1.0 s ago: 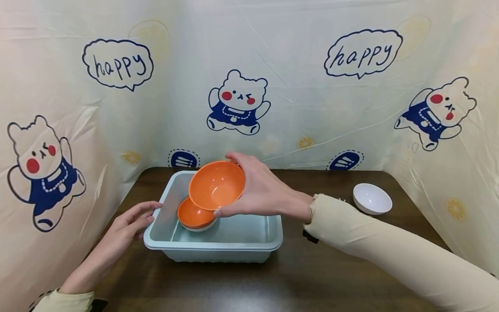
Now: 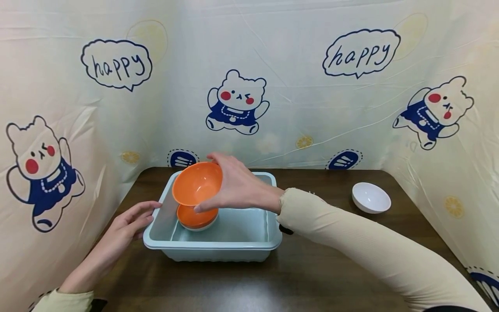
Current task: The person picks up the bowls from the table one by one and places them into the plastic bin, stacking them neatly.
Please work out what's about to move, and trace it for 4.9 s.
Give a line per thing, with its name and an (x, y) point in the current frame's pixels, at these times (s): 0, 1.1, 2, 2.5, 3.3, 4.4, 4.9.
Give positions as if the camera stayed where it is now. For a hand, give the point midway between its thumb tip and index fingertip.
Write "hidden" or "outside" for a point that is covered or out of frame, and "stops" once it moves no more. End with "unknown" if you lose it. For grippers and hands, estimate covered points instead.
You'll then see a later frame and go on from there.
orange bowl: (197, 184) (187, 187) (188, 192) (189, 196) (190, 200) (193, 204) (192, 205)
right hand: (193, 181) (180, 185) (183, 189) (185, 195) (186, 198) (188, 205) (188, 208)

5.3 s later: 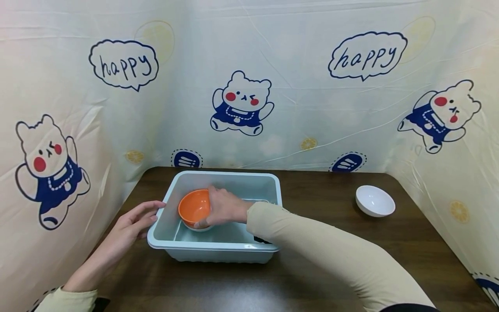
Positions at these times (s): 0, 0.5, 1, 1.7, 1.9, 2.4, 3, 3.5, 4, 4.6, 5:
right hand: (192, 210) (192, 210) (193, 210) (193, 206) (194, 205) (196, 197) (195, 200) (212, 204) (234, 209) (256, 217) (267, 218)

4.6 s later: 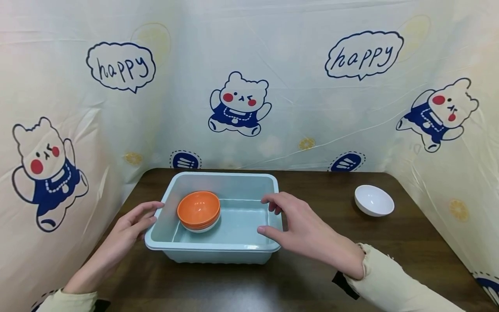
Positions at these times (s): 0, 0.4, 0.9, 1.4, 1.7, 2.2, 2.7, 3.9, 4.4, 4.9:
right hand: (253, 217) (264, 218) (272, 222) (282, 224) (286, 226) (298, 226) (307, 222) (348, 210) (366, 207) (374, 205)

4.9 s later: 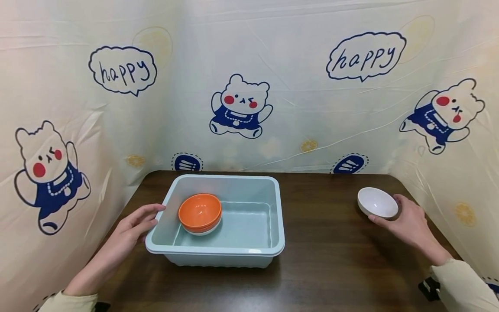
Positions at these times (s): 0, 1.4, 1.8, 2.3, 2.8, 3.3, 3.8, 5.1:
white bowl: (377, 203) (378, 203) (378, 204) (376, 204) (376, 204) (373, 206) (367, 206) (358, 212)
right hand: (377, 208) (375, 205) (374, 206) (375, 206) (376, 204) (372, 205) (365, 206) (356, 211)

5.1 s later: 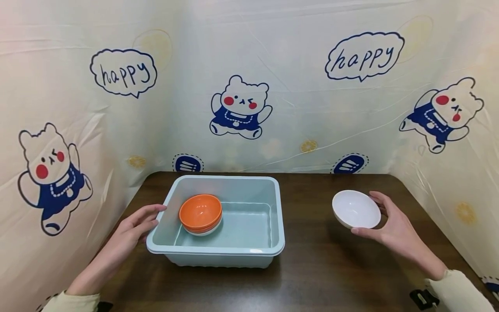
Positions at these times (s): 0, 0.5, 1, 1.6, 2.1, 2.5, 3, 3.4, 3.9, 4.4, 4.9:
white bowl: (356, 211) (353, 211) (350, 211) (338, 209) (325, 205) (315, 203) (298, 199) (285, 194) (271, 191) (256, 185) (241, 187)
right hand: (356, 211) (352, 210) (349, 211) (337, 209) (324, 206) (314, 202) (296, 199) (283, 195) (269, 191) (254, 185) (239, 186)

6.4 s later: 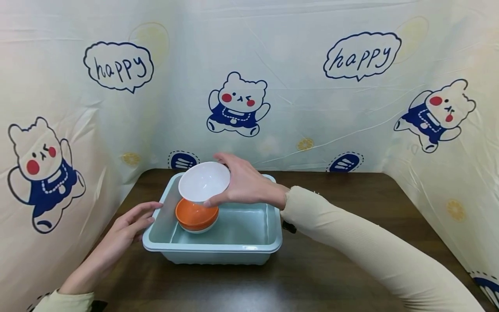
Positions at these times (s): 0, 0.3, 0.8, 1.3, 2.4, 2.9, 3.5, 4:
white bowl: (204, 182) (204, 183) (195, 184) (191, 187) (191, 198) (191, 203) stops
right hand: (201, 178) (199, 178) (192, 180) (188, 182) (188, 194) (187, 201) (188, 204) (189, 206)

